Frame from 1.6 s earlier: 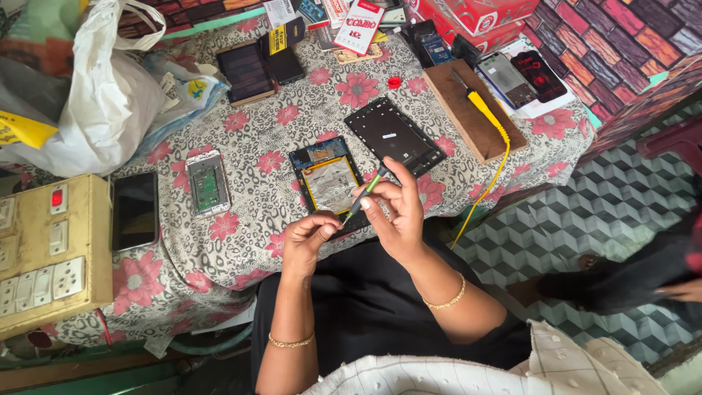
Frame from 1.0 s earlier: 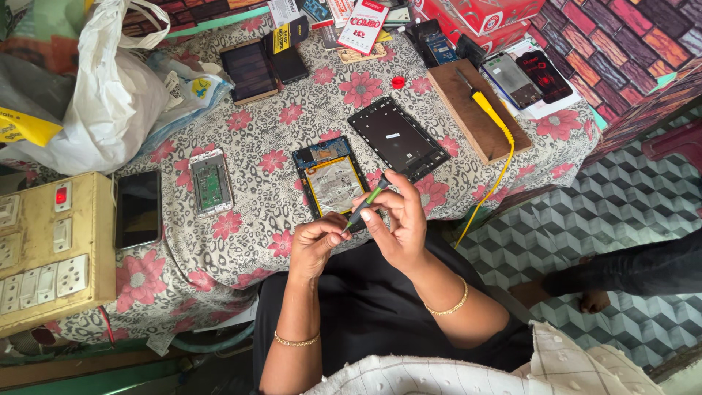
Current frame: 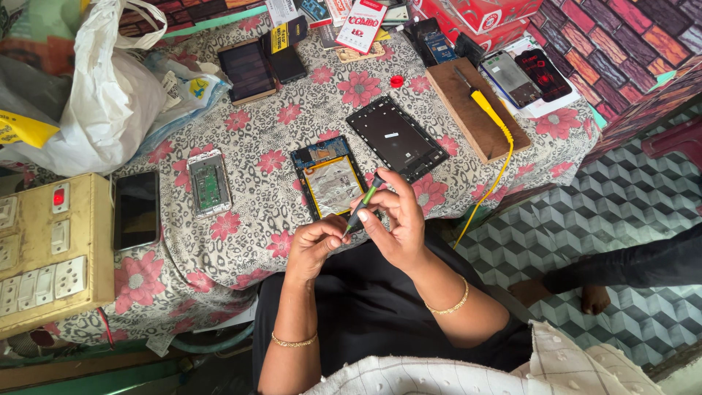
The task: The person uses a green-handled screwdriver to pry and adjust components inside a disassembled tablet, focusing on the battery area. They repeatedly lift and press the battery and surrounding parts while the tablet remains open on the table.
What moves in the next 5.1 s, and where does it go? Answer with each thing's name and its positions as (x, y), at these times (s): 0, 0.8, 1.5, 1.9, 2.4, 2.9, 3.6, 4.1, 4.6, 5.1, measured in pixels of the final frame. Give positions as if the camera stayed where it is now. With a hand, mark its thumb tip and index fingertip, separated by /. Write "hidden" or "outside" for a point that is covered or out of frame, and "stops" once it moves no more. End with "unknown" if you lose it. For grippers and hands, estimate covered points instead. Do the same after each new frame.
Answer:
green and black screwdriver: (364, 204) (357, 212) (329, 158) (327, 143) (329, 144) (334, 136) (358, 114) (351, 122) (357, 122) (319, 165)
left hand: (340, 242)/(344, 241) (341, 248)/(343, 250) (330, 187)/(327, 187) (327, 172)/(320, 170) (328, 175)/(324, 172) (324, 178)/(321, 170) (318, 194)/(283, 162) (318, 194)/(287, 166) (312, 200)/(293, 173) (306, 200)/(291, 165)
right hand: (363, 213)/(382, 171) (353, 219)/(366, 174) (330, 158)/(329, 113) (326, 145)/(326, 106) (327, 146)/(326, 110) (335, 145)/(336, 107) (355, 121)/(367, 89) (347, 126)/(362, 94) (355, 125)/(377, 99) (321, 174)/(316, 139)

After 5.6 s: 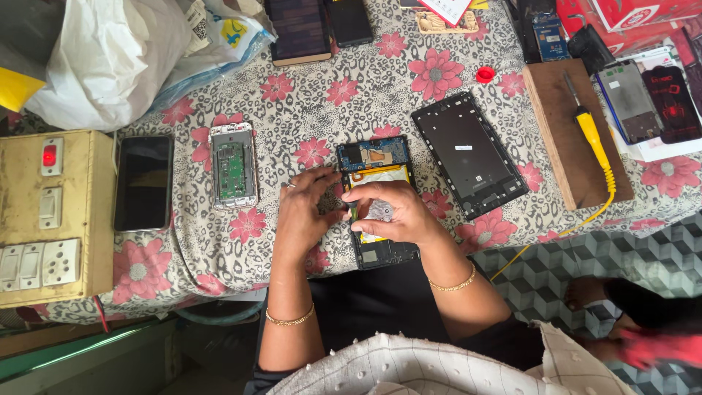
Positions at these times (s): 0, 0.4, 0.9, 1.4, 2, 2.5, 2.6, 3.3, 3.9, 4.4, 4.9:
green and black screwdriver: (353, 212) (351, 213) (353, 215) (355, 221) (360, 221) (361, 223) stops
right hand: (356, 226)/(348, 198) (354, 227)/(344, 198) (353, 230)/(346, 204) (358, 235)/(344, 208) (364, 235)/(363, 207) (358, 238)/(371, 214) (361, 239)/(369, 220) (356, 244)/(361, 222) (360, 242)/(362, 224) stops

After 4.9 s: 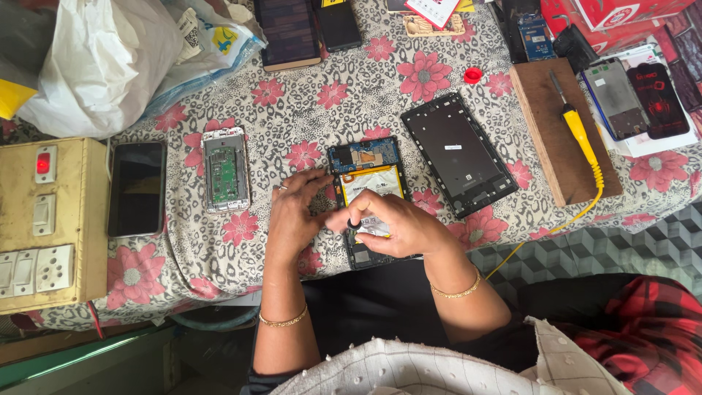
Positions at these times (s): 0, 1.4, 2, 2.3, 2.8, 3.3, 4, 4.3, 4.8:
right hand: (358, 239)/(358, 219) (354, 244)/(364, 214) (353, 238)/(355, 210) (348, 234)/(348, 206) (345, 230)/(355, 197) (347, 232)/(351, 200) (342, 241)/(350, 199) (345, 238)/(344, 209) (343, 233)/(343, 205)

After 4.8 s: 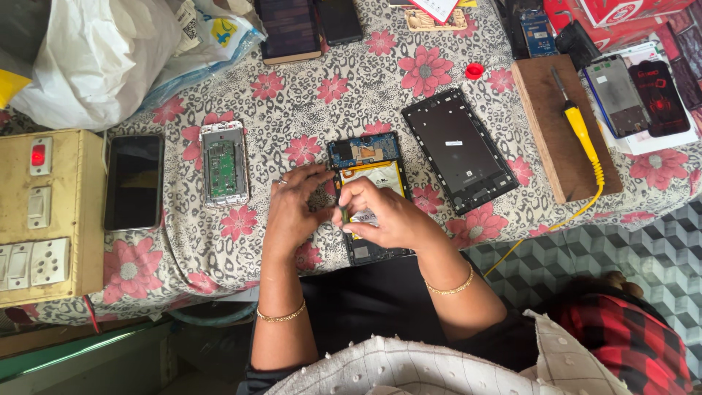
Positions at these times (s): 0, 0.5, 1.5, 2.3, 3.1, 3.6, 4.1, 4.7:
green and black screwdriver: (346, 217) (344, 218) (350, 198) (350, 204) (361, 195) (508, 133) (458, 140) (428, 140)
right hand: (343, 228)/(343, 200) (349, 230)/(342, 208) (342, 214)/(348, 172) (346, 206)/(354, 174) (353, 187)/(367, 158) (528, 121)/(545, 115) (462, 127)/(491, 121) (425, 148)/(446, 112)

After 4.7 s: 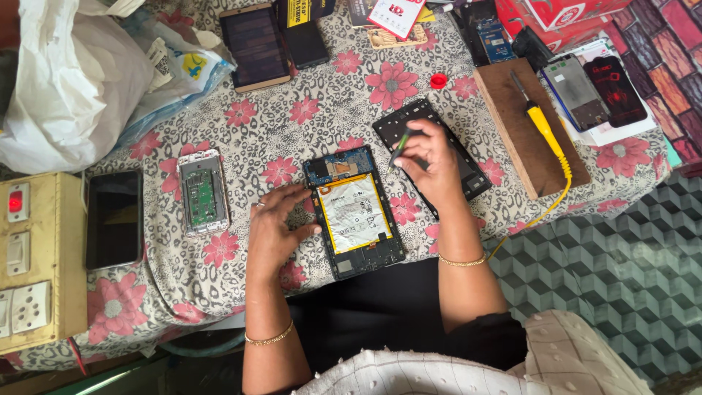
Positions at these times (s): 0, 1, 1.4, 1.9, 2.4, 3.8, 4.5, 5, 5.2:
green and black screwdriver: (399, 150) (464, 127) (460, 129) (460, 129) (450, 134) (399, 205) stops
right hand: (398, 158)/(413, 123) (460, 133)/(502, 105) (455, 136)/(494, 106) (454, 135)/(493, 107) (447, 140)/(486, 109) (406, 212)/(403, 170) stops

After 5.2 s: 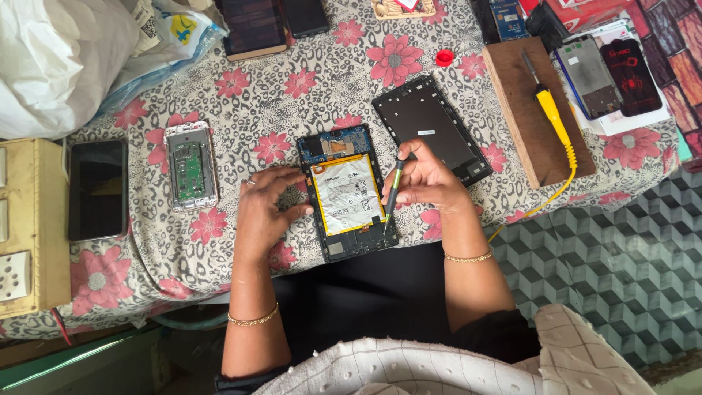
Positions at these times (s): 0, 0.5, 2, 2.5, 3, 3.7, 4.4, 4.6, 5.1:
left hand: (312, 212)/(302, 176) (313, 211)/(301, 176) (312, 212)/(300, 176) (312, 212)/(301, 176) (305, 209)/(307, 188) (378, 267)/(379, 240) stops

